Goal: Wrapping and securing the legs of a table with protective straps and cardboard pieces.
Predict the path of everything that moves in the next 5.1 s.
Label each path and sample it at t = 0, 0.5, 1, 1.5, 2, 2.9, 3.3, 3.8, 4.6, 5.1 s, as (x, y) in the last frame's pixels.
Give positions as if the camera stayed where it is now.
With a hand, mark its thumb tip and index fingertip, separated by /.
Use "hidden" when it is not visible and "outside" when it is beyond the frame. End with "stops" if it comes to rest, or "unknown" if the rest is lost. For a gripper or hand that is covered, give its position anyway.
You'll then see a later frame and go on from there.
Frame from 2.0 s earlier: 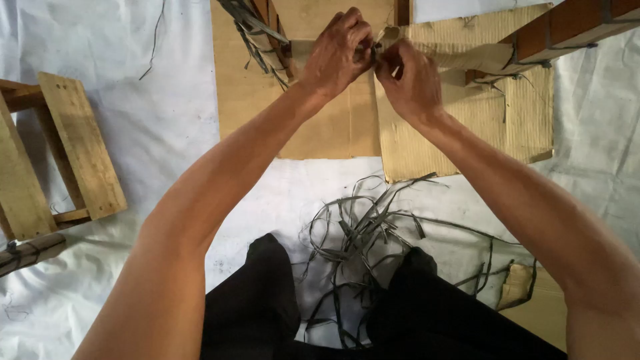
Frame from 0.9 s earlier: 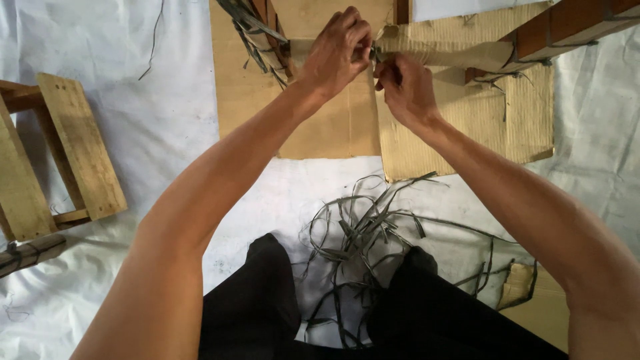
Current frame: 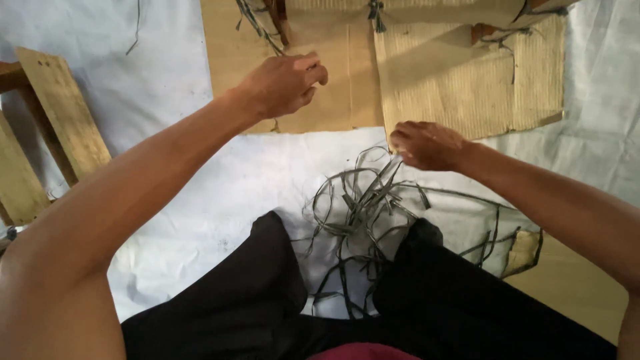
dark plastic strap: (382, 178) (372, 175) (348, 60) (327, 34) (366, 61) (328, 88) outside (371, 18) (342, 29) (343, 43)
left hand: (311, 89)/(316, 83) (308, 86)/(313, 81) (357, 70)/(356, 83) (339, 54)/(342, 79) (349, 82)/(345, 70) (361, 14)/(343, 27) (361, 5)/(351, 8) (363, 23)/(357, 20) (345, 6)/outside (344, 6)/outside
right hand: (402, 156)/(399, 148) (391, 138)/(393, 138) (385, 50)/(395, 35) (368, 90)/(368, 80) (371, 94)/(364, 102) (355, 50)/(349, 49) (354, 61)/(348, 65) (385, 0)/(372, 16) (345, 75)/(347, 72) (339, 58)/(344, 66)

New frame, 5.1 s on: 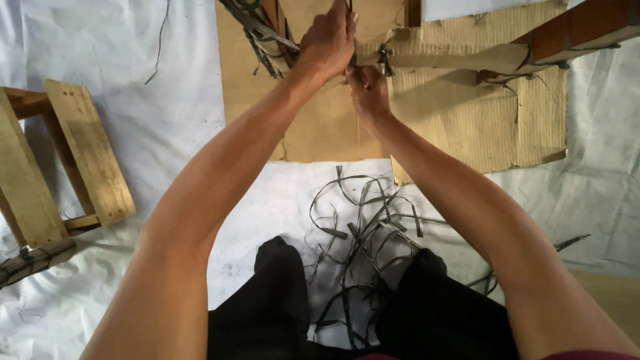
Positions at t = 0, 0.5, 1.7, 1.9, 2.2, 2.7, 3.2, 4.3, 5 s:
dark plastic strap: (353, 58) (354, 52) (357, 45) (361, 47) (363, 34) (365, 36) (362, 45) (363, 35) (357, 35)
left hand: (354, 19)/(344, 3) (354, 26)/(347, 24) (354, 23)/(349, 18) (353, 24)/(345, 17) (367, 45)/(352, 31) (362, 36)/(356, 32) (356, 34)/(355, 32) (343, 63)/(347, 60) (341, 69)/(340, 68)
right hand: (347, 69)/(351, 76) (356, 84)/(358, 85) (357, 19)/(361, 34) (364, 17)/(364, 30) (367, 18)/(367, 32) (372, 38)/(379, 42) (371, 35)/(376, 33) outside (375, 22)/(373, 24)

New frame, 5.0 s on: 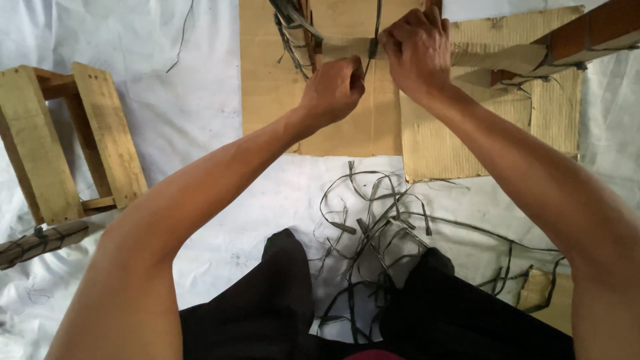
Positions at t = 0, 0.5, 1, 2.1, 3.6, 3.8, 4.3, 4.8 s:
dark plastic strap: (373, 48) (381, 49) (390, 48) (398, 47) (395, 60) (396, 60) (388, 54) (391, 53)
left hand: (357, 79)/(356, 78) (358, 79)/(356, 79) (386, 49)/(374, 46) (381, 51)/(379, 44) (386, 47)/(383, 41) (387, 52)/(383, 40) (382, 52)/(381, 31) (371, 48)/(378, 29)
right hand: (390, 36)/(388, 39) (388, 28)/(388, 33) (389, 41)/(391, 39) (390, 50)/(392, 53) (393, 53)/(403, 50) (393, 55)/(404, 51) (395, 56)/(399, 51) (407, 59)/(412, 46)

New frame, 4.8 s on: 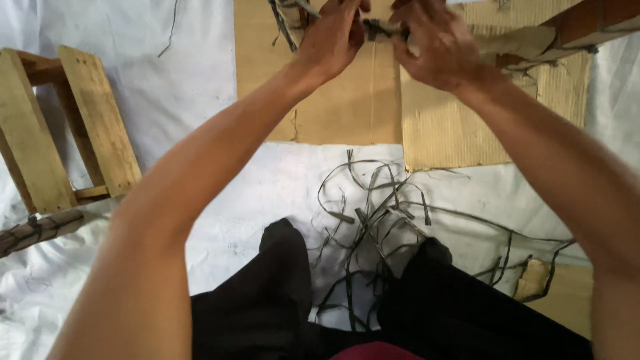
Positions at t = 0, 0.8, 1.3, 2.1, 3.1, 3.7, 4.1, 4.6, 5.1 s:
dark plastic strap: (376, 29) (394, 45) stops
dark plastic strap: (323, 182) (336, 173) (398, 81) (387, 131) (365, 116) (379, 56) (369, 45) (374, 24) (367, 36)
left hand: (361, 26)/(367, 5) (359, 155)/(357, 149) (383, 93)/(387, 91) (363, 71)/(370, 40) (372, 28)/(367, 29) (367, 62)/(373, 52) (361, 60)/(376, 38) (371, 44)/(367, 32) (369, 37)/(361, 26)
right hand: (399, 37)/(403, 23) (403, 135)/(406, 134) (422, 91)/(413, 101) (370, 61)/(362, 65) (357, 62)/(361, 72) (390, 46)/(390, 53) outside/(378, 12) (373, 85)/(371, 87) (360, 69)/(360, 74)

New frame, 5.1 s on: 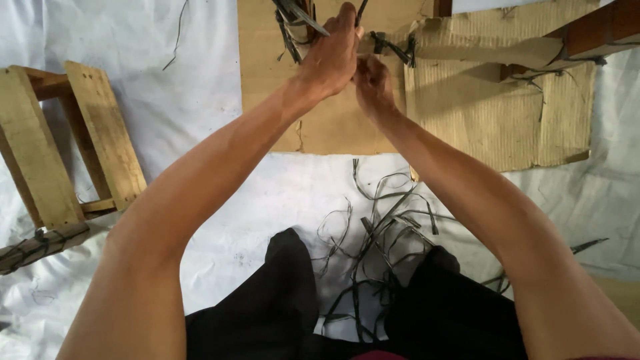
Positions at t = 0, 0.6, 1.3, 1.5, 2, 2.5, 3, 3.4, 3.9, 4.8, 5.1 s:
dark plastic strap: (359, 30) (347, 53) (348, 65) (362, 49) (382, 51) (350, 59) (332, 80) (319, 90) (325, 73) (342, 60) (344, 56)
left hand: (360, 30)/(352, 18) (349, 66)/(340, 74) (349, 76)/(338, 70) (353, 90)/(344, 78) (361, 99)/(359, 99) (339, 83)/(337, 84) (318, 65)/(332, 77) (313, 84)/(321, 97) (325, 76)/(328, 86) (328, 89)/(325, 79) (332, 87)/(332, 83)
right hand: (351, 62)/(351, 67) (349, 87)/(350, 87) (357, 46)/(357, 46) (370, 13)/(376, 14) outside (352, 49)/(353, 49) (337, 82)/(335, 85) (338, 94)/(328, 90) (342, 91)/(332, 71) (346, 43)/(353, 43) (349, 33)/(354, 37)

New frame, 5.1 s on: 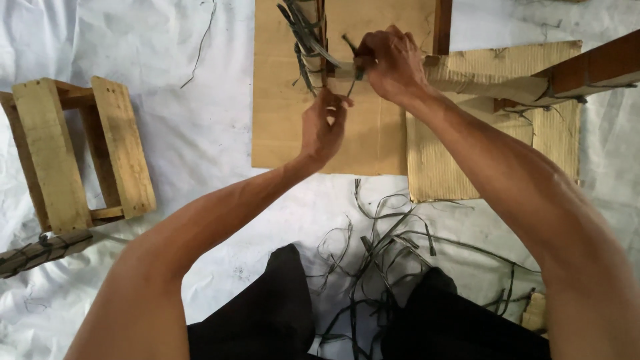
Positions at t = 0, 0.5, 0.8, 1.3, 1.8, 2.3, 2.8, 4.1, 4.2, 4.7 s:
dark plastic strap: (356, 76) (356, 64) (359, 61) (368, 65) (365, 79) (360, 78) (363, 82) hidden hidden hidden
left hand: (344, 102)/(345, 98) (349, 86)/(347, 84) (360, 61)/(359, 58) (356, 79)/(354, 73) (351, 88)/(353, 76) (359, 79)/(356, 75) (353, 65)/(353, 85) (353, 143)/(349, 143) (356, 171)/(355, 168) (359, 214)/(366, 209)
right hand: (360, 56)/(364, 60) (358, 56)/(356, 60) (355, 65)/(357, 61) (366, 67)/(366, 71) (364, 77)/(369, 74) (364, 75)/(363, 72) (365, 73)/(367, 69) (492, 109)/(501, 114) (484, 144)/(487, 141) (409, 214)/(408, 197)

